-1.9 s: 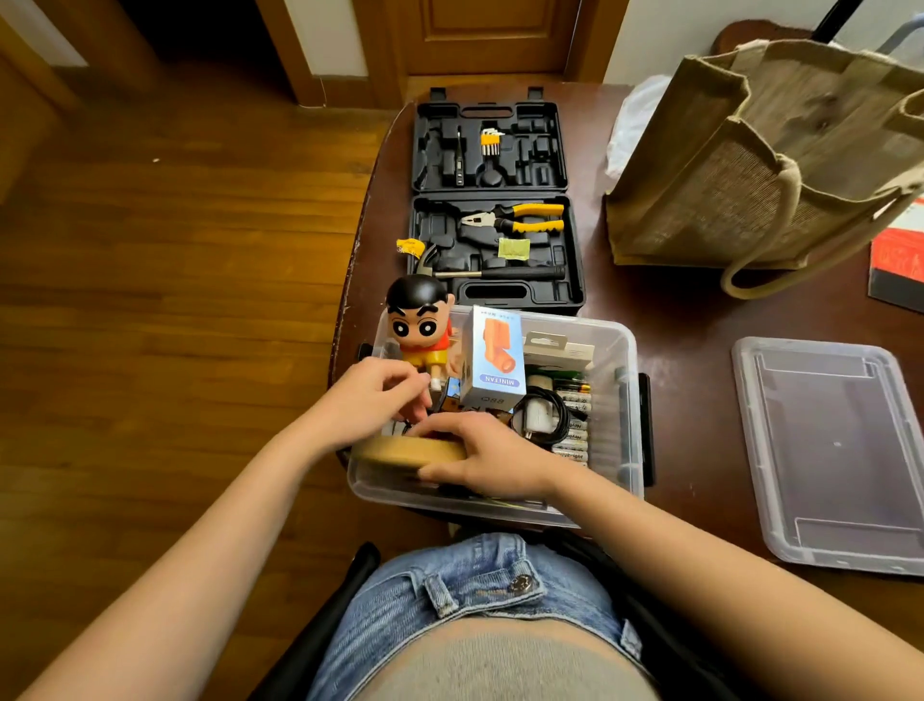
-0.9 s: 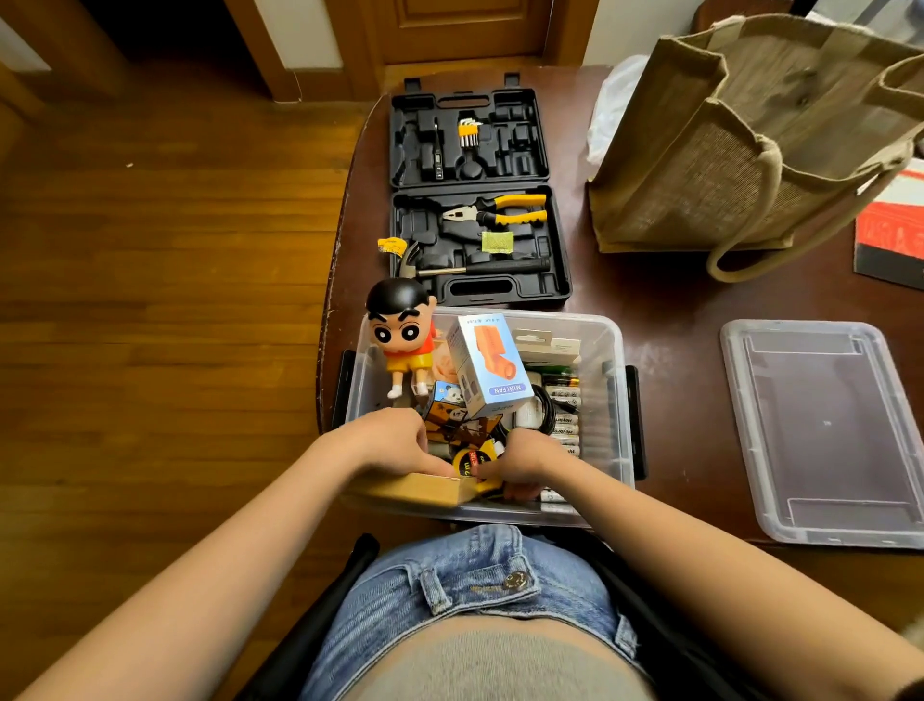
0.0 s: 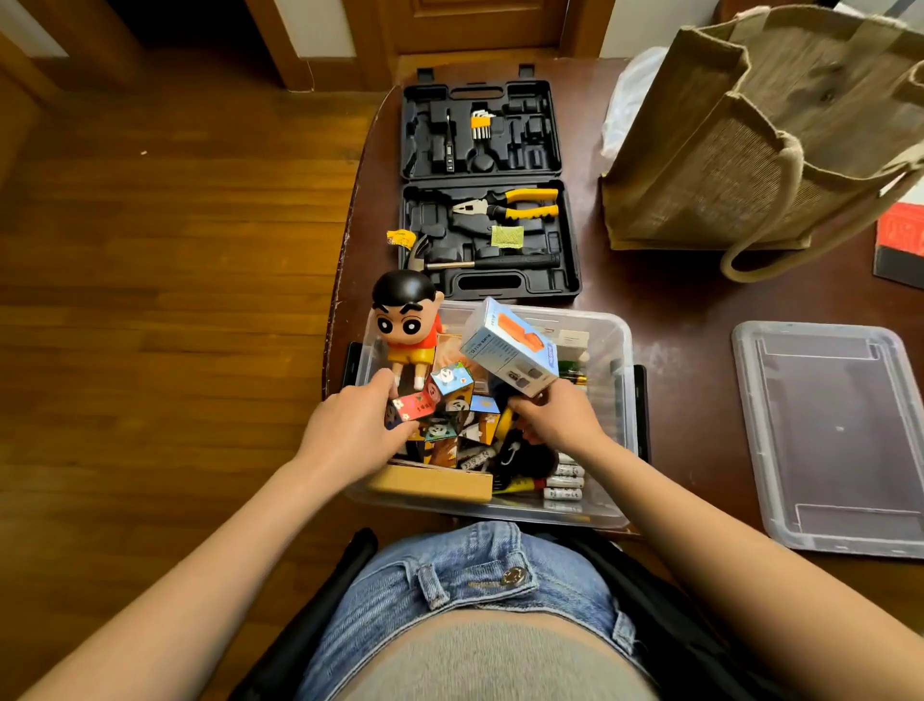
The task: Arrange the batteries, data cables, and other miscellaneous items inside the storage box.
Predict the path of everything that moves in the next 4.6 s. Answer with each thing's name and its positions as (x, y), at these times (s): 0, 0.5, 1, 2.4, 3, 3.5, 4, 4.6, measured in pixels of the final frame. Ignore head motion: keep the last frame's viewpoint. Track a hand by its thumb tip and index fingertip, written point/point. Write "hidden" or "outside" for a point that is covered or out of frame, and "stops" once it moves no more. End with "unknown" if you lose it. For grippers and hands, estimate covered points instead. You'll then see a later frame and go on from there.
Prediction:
light blue toy car box: (510, 347) (510, 347) (510, 347) (525, 389) (501, 374) (487, 346) (477, 371) (477, 362)
yellow and black tape measure: (504, 423) (490, 427) (477, 432) stops
panda picture puzzle cube: (440, 406) (439, 412) (425, 417) (412, 442) stops
left hand: (418, 413)/(393, 396) (430, 402)/(420, 380) (427, 420)/(430, 366) (544, 358)/(546, 338) (515, 355)/(530, 344) (532, 394)/(539, 394) (513, 387)/(515, 394) (523, 405)/(529, 400)
right hand: (512, 399)/(519, 381) (484, 404)/(479, 417) (479, 435)/(476, 435) (597, 391)/(583, 388) (541, 428)/(552, 425) (548, 432)/(556, 433) (596, 395)/(580, 406) (578, 389)/(570, 397)

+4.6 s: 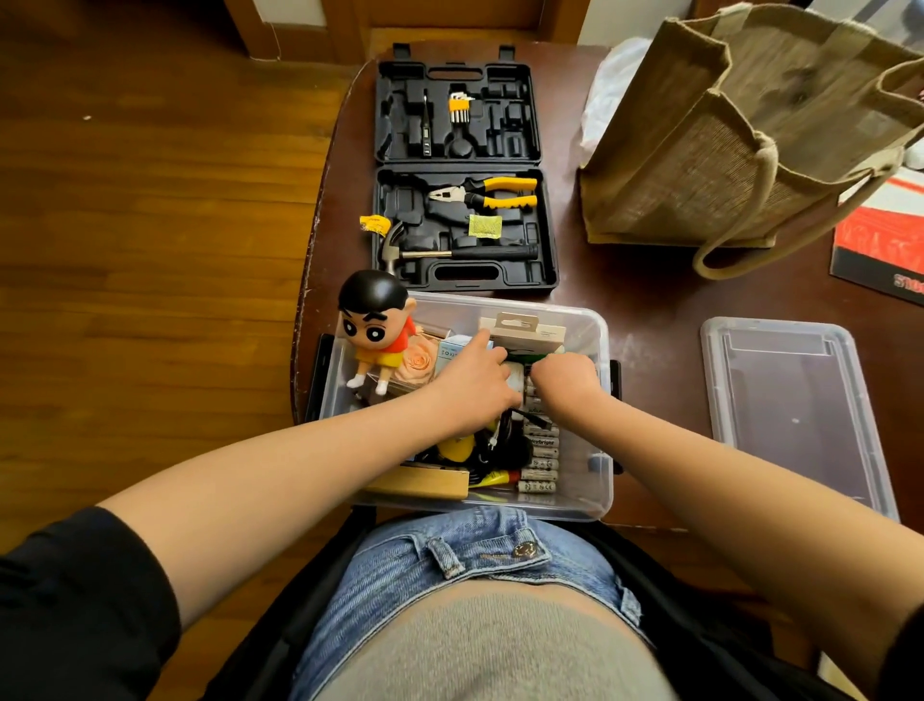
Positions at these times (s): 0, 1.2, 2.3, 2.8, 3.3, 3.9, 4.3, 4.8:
light blue toy car box: (459, 361) (473, 363) (476, 359) (476, 357) (476, 359) stops
yellow and black tape measure: (456, 447) (450, 428) hidden hidden hidden hidden hidden hidden
coiled black cable: (505, 412) (499, 368) (508, 360) (507, 359) (507, 361) stops
left hand: (501, 400)/(507, 395) (474, 382)/(506, 335) (470, 382)/(499, 329) (473, 383)/(500, 329) (471, 383)/(501, 330) (468, 386)/(502, 334) (471, 383)/(501, 328) (471, 385)/(502, 339)
right hand: (555, 383)/(546, 391) (431, 443)/(453, 417) (471, 444)/(477, 438) (557, 414)/(544, 416) (464, 444)/(444, 438) (453, 430)/(447, 426) (464, 422)/(449, 411) (572, 409)/(561, 424)

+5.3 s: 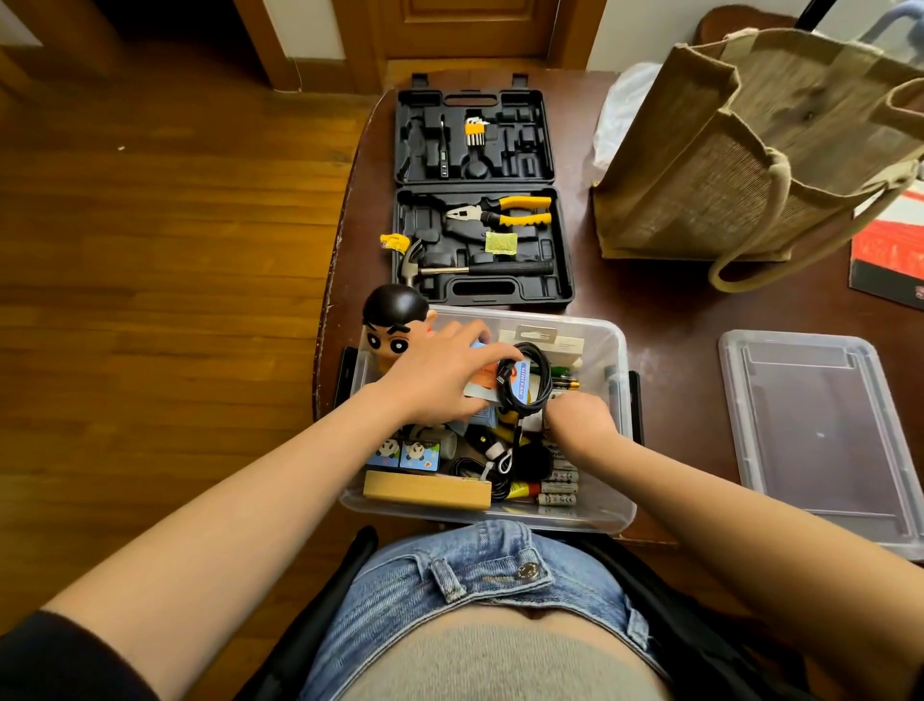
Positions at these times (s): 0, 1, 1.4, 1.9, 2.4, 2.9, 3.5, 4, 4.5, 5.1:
light blue toy car box: (497, 377) (491, 377) (491, 374) (491, 374) (491, 374) (471, 364) stops
coiled black cable: (524, 377) (524, 376) (523, 372) (523, 371) (524, 371) (506, 355) (506, 349) (504, 348) (502, 344) (506, 339)
black cable bundle with white tie: (521, 461) (499, 470) (500, 471) (520, 456) (490, 464) hidden hidden (479, 454) (495, 452) (507, 477)
left hand: (489, 397)/(520, 351) (491, 400)/(516, 348) (492, 398)/(513, 343) (495, 394)/(515, 341) (498, 393)/(515, 341) (476, 380)/(487, 329) (485, 366)/(488, 320) (484, 364)/(485, 321) (481, 354)/(480, 314) (481, 348)/(484, 308)
right hand: (567, 421)/(560, 427) (506, 454)/(505, 444) (501, 478)/(482, 463) (527, 471)/(510, 447) (494, 447)/(483, 450) (447, 431)/(437, 432) (470, 408)/(469, 440) (474, 445)/(482, 450) (504, 435)/(496, 430) (499, 437)/(472, 422)

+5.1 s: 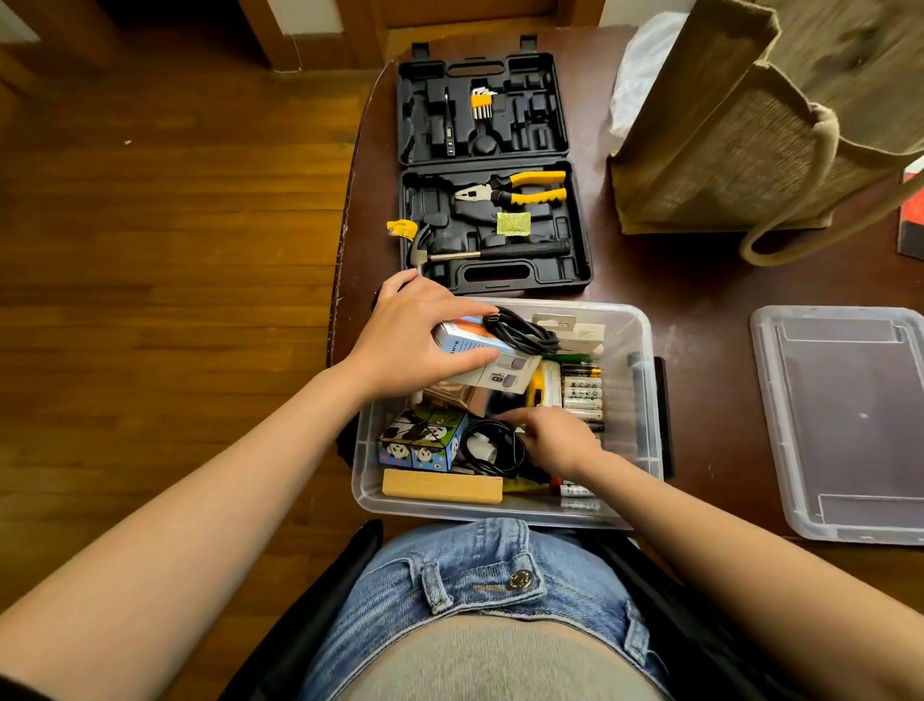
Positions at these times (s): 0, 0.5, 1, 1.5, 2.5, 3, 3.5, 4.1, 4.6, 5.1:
light blue toy car box: (487, 357) (488, 354) (486, 355) (483, 367) (505, 434) (520, 450) stops
cartoon boy figurine: (405, 317) (405, 317) (405, 317) (405, 317) (405, 317) (408, 330) (403, 327) (417, 340) (421, 349) (421, 349)
coiled black cable: (521, 332) (521, 328) (520, 330) (511, 344) (541, 386) (548, 391) stops
pink rose music box: (458, 396) (458, 396) (458, 396) (458, 396) (458, 396) (458, 396) (436, 369) (526, 376) (561, 352) (605, 329)
light blue flat packet: hidden hidden hidden hidden hidden hidden hidden (463, 377) (482, 358) (465, 357)
white AA battery: hidden hidden (535, 425) (574, 422) hidden hidden hidden hidden hidden hidden
left hand: (495, 343)/(497, 300) (498, 340)/(498, 299) (496, 341)/(498, 300) (495, 357)/(497, 317) (514, 433)/(528, 387) (442, 345)/(407, 292) (431, 316)/(387, 268) (442, 358)/(420, 299) (480, 392)/(481, 370) (482, 408)/(495, 359)
right hand: (517, 429)/(489, 414) (493, 424)/(487, 427) (552, 416)/(560, 421) (600, 420)/(597, 432) (575, 379)/(560, 398) (537, 356)/(542, 375) (458, 404)/(461, 318) (564, 389)/(594, 333) (573, 374)/(614, 331) (582, 365)/(615, 330)

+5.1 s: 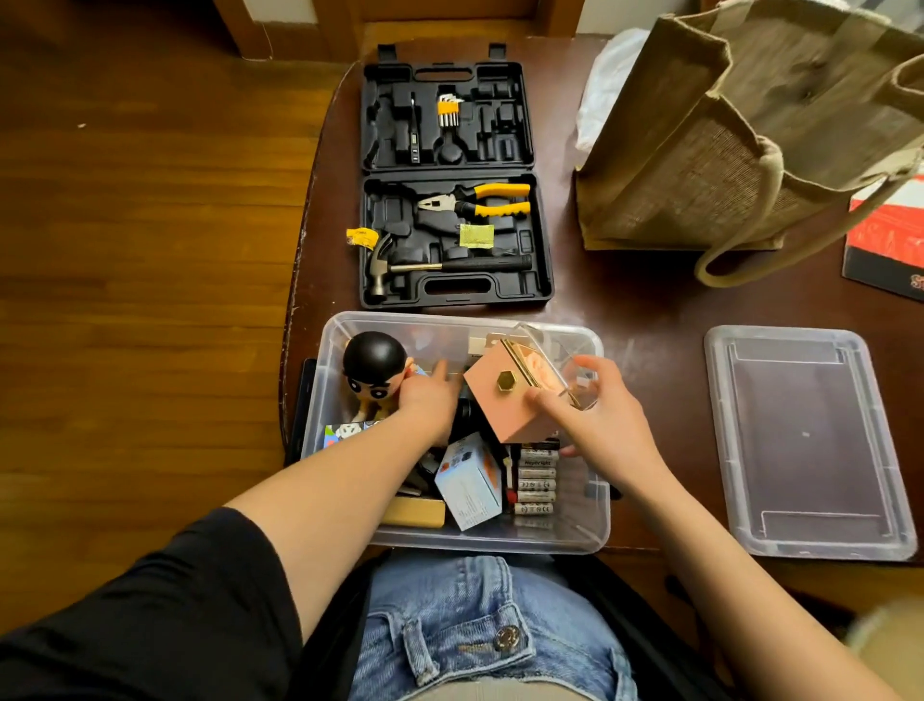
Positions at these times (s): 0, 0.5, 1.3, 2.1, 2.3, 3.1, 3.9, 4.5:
wooden picture frame: (411, 512) (411, 512) (411, 512) (398, 506) (403, 497) (404, 499) (449, 464) (413, 449)
light blue toy car box: (469, 480) (469, 480) (469, 480) (523, 488) (513, 487) (498, 363) (375, 362) (375, 362)
pink rose music box: (521, 386) (533, 378) (513, 404) (415, 442) stops
light blue flat packet: (422, 373) (461, 398) (418, 417) hidden hidden hidden hidden hidden
left hand: (438, 424)/(454, 374) (430, 424)/(435, 405) (411, 383)/(428, 370) (392, 514)/(412, 490) (389, 508)/(413, 489) (377, 514)/(408, 489) (436, 469)/(451, 424) (388, 461)/(392, 418)
right hand: (530, 391)/(567, 353) (545, 380)/(576, 349) (531, 394)/(562, 352) (506, 477)/(513, 423) (523, 507)/(517, 448) (491, 375)/(515, 326) (543, 376)/(536, 387) (494, 479)/(497, 476)

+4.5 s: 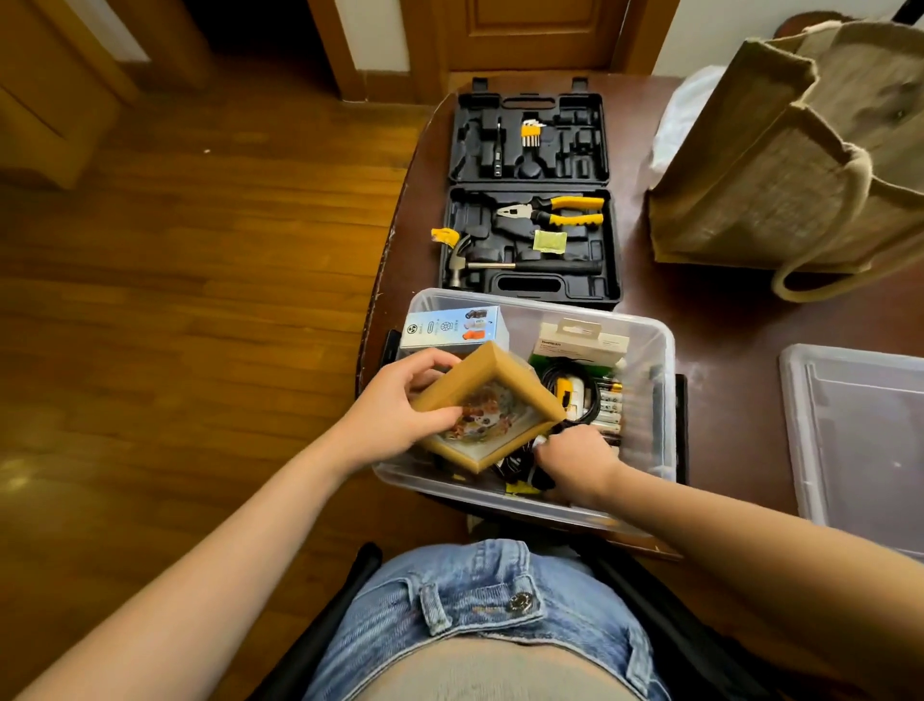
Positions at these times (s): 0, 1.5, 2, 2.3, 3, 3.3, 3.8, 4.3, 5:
wooden picture frame: (485, 409) (460, 461) (478, 473) (495, 478) (528, 486) (526, 486) (523, 486) (527, 486) (538, 486)
left hand: (464, 412)/(472, 371) (420, 466)/(447, 443) (452, 489)/(474, 467) (477, 493)/(500, 470) (528, 495)/(538, 471) (520, 498)/(541, 474) (515, 491)/(538, 474) (520, 492)/(543, 475) (529, 491)/(548, 472)
right hand: (551, 466)/(554, 464) (521, 452)/(548, 492) (510, 436)/(494, 445) (508, 438)/(491, 443) (539, 437)/(527, 452) (536, 454)/(535, 473) (547, 452)/(562, 456) (551, 470)/(573, 467) (595, 437)/(592, 452)

